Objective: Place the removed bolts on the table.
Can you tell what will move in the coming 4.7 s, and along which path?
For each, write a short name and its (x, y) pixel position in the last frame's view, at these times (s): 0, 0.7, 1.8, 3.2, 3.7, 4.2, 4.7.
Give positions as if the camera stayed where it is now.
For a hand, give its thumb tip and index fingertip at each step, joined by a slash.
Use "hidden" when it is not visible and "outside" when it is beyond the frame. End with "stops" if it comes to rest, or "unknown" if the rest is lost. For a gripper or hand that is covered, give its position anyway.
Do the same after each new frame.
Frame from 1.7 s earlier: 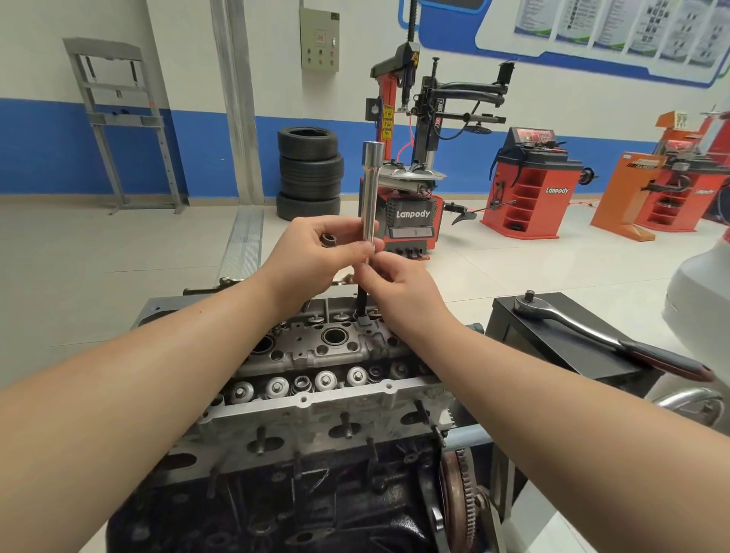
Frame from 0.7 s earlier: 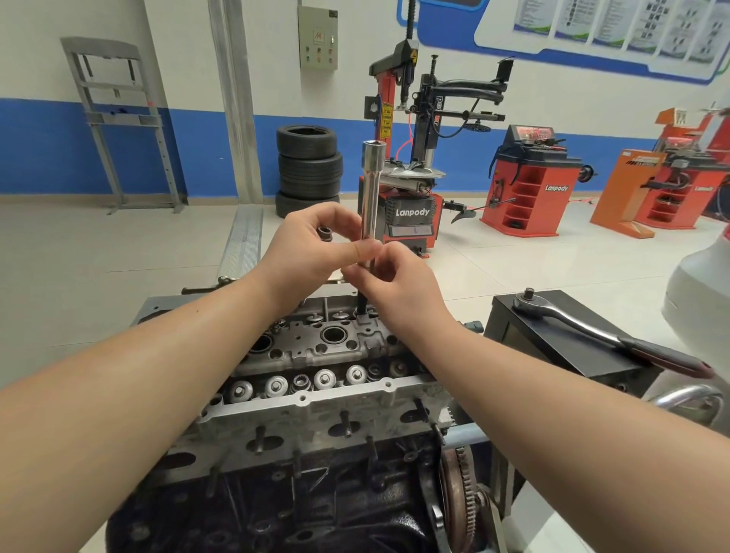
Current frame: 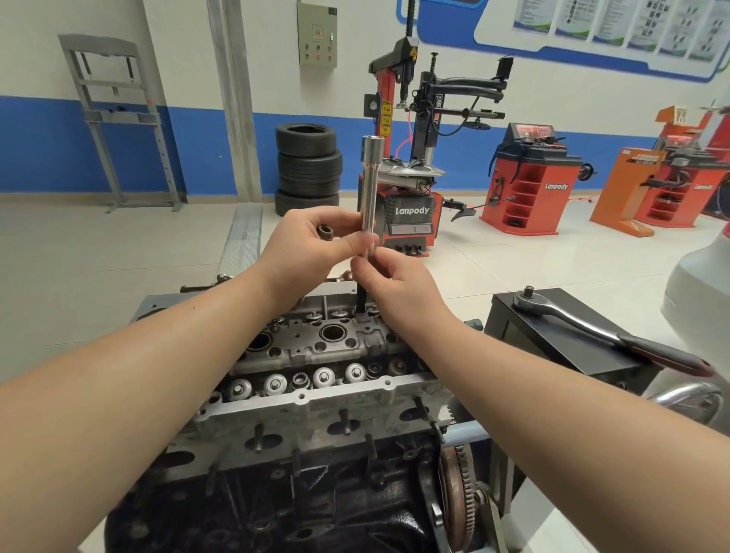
chrome socket extension bar with black bit: (368, 219) (369, 217) (420, 195) (405, 200) (395, 203) (377, 217) (320, 228)
bunch of long dark bolts: (326, 231) (326, 233) (342, 266) (325, 252) (293, 251) (283, 250) (270, 275)
long dark bolt: hidden hidden hidden (362, 283) (292, 216) hidden hidden
left hand: (370, 240)/(369, 229) (366, 233)/(372, 228) (358, 280)/(370, 277) (358, 264)/(366, 257) (296, 181)/(310, 193) (273, 171)/(279, 195) (285, 166)/(293, 199)
right hand: (352, 255)/(355, 276) (354, 257)/(352, 272) (391, 232)/(388, 246) (385, 235)/(383, 246) (377, 240)/(377, 251) (341, 253)/(345, 258) (294, 265)/(304, 272)

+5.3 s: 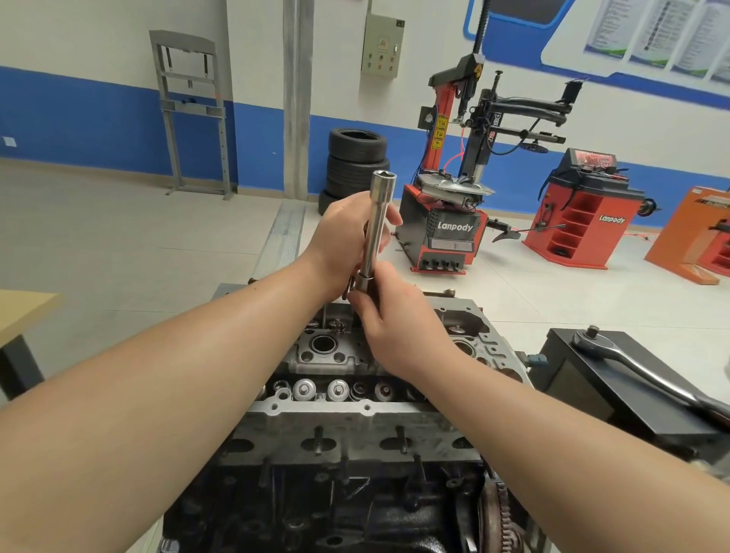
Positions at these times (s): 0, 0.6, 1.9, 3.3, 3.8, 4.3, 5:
ratchet wrench with red and black handle: (667, 385) (667, 385) (683, 396) (494, 157) (512, 181) (522, 179) (370, 149)
bunch of long dark bolts: (348, 287) (350, 233) (357, 236) (361, 241) (355, 238) (357, 237) (351, 237)
left hand: (378, 199)/(395, 227) (354, 149)/(391, 204) (387, 215)/(388, 220) (390, 222)/(387, 238) (388, 218)/(383, 232) (391, 218)/(387, 233) (388, 220)/(389, 229)
right hand: (353, 291)/(356, 279) (353, 290)/(362, 283) (584, 361)/(580, 323) (395, 122)/(387, 161) (386, 126)/(392, 171) (380, 127)/(412, 179) (340, 159)/(388, 163)

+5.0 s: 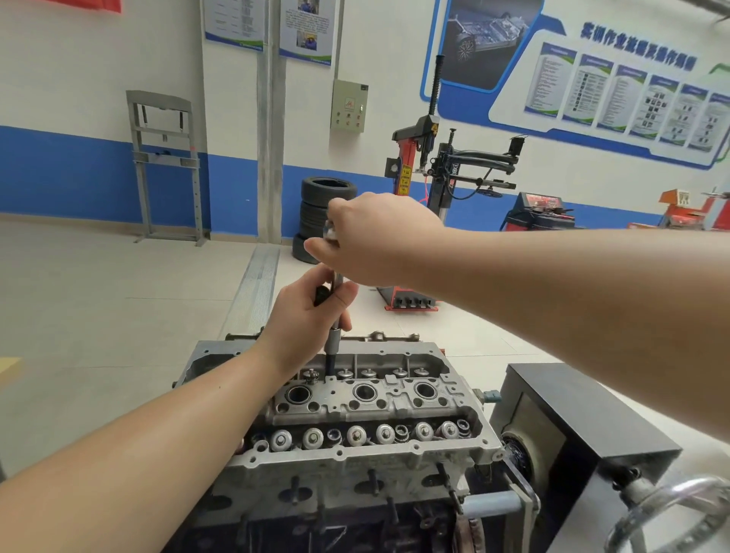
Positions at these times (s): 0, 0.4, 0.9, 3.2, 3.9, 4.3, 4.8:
ratchet wrench with red and black handle: (333, 231) (344, 226) (393, 235) (432, 248) (385, 248) (454, 268) (446, 253)
bunch of long dark bolts: (322, 295) (320, 296) (324, 298) (313, 292) (320, 295) (319, 294) (330, 307)
left hand: (352, 280)/(354, 288) (350, 281)/(356, 283) (356, 289)/(361, 287) (348, 294)/(350, 282) (349, 298)/(356, 287) (360, 294)/(354, 295) (358, 297)/(342, 306)
right hand: (310, 233)/(351, 233) (320, 234)/(352, 230) (390, 247)/(345, 241) (377, 270)/(347, 248) (376, 257)/(332, 244) (353, 257)/(373, 259) (335, 205)/(356, 247)

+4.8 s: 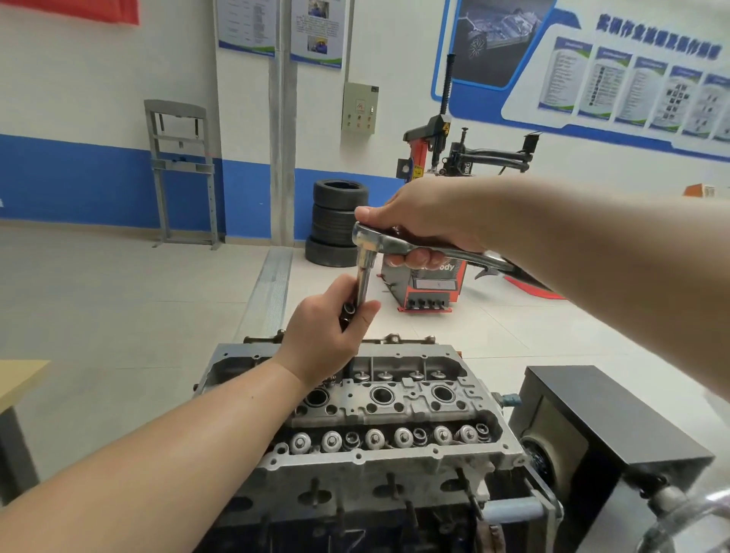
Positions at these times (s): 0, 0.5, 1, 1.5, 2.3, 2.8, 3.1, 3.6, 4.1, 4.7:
ratchet wrench with red and black handle: (468, 258) (513, 282) (607, 433) (560, 382) (626, 429) stops
bunch of long dark bolts: (347, 311) (344, 312) (345, 310) (345, 310) (339, 307) (325, 309) stops
left hand: (375, 301)/(359, 310) (376, 303)/(363, 311) (376, 302)/(363, 308) (377, 301)/(362, 307) (374, 298)/(365, 306) (354, 309)/(361, 294) (367, 315)/(353, 311) (363, 315)/(357, 312) (366, 316)/(347, 317) (365, 315)/(344, 318)
right hand: (351, 209)/(372, 251) (435, 218)/(428, 224) (564, 382)/(529, 355) (564, 380)/(538, 361) (348, 338)/(354, 321) (347, 326)/(339, 322) (336, 328)/(356, 332) (344, 337)/(357, 341) (341, 335)/(360, 342) (333, 345)/(348, 347)

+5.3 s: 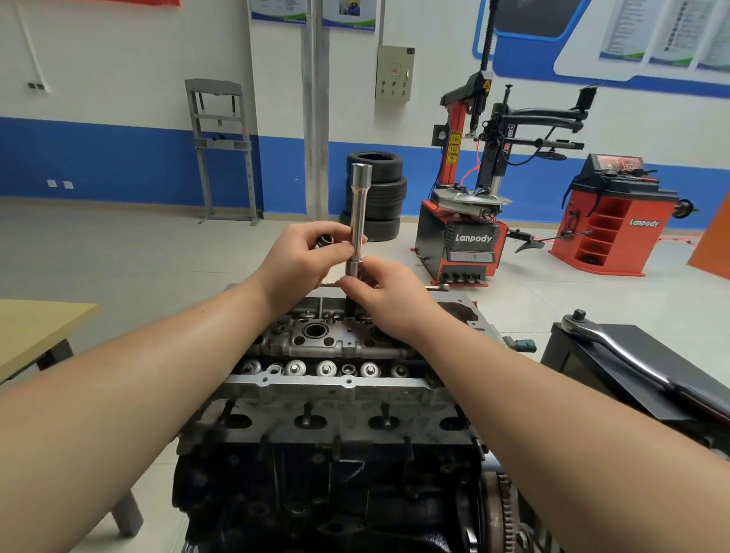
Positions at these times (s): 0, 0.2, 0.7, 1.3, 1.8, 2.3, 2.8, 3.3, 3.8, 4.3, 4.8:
left hand: (350, 243)/(360, 245) (354, 246)/(356, 246) (361, 250)/(353, 257) (363, 250)/(347, 251) (363, 249)/(348, 248) (359, 245)/(351, 243) (359, 242)/(363, 243) (361, 245)/(365, 242) (363, 248)/(355, 251) (363, 245)/(351, 240) (357, 238)/(355, 232)

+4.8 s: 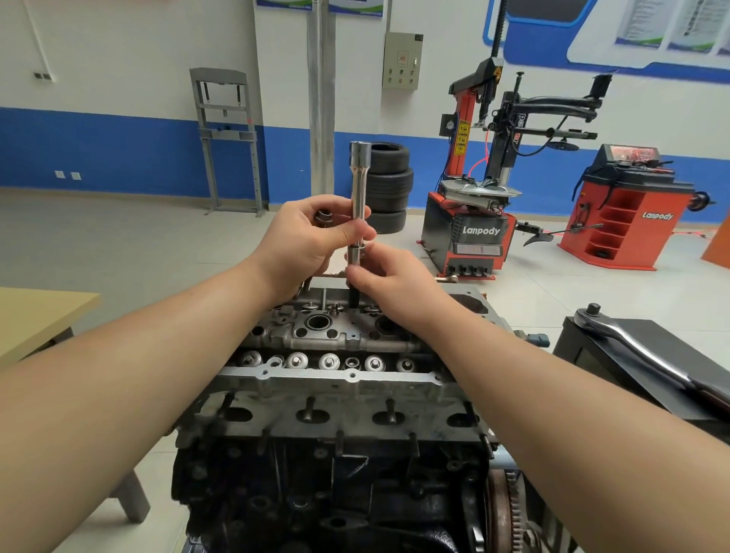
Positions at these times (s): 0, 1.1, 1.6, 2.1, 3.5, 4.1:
left hand: (362, 226)/(360, 220) (370, 238)/(352, 227) (369, 232)/(365, 226) (368, 238)/(370, 228) (358, 224)/(367, 216) (370, 232)/(352, 230)
right hand: (345, 267)/(349, 272) (335, 289)/(366, 296) (343, 289)/(363, 291) (341, 291)/(357, 295) (348, 280)/(351, 285) (338, 280)/(358, 282)

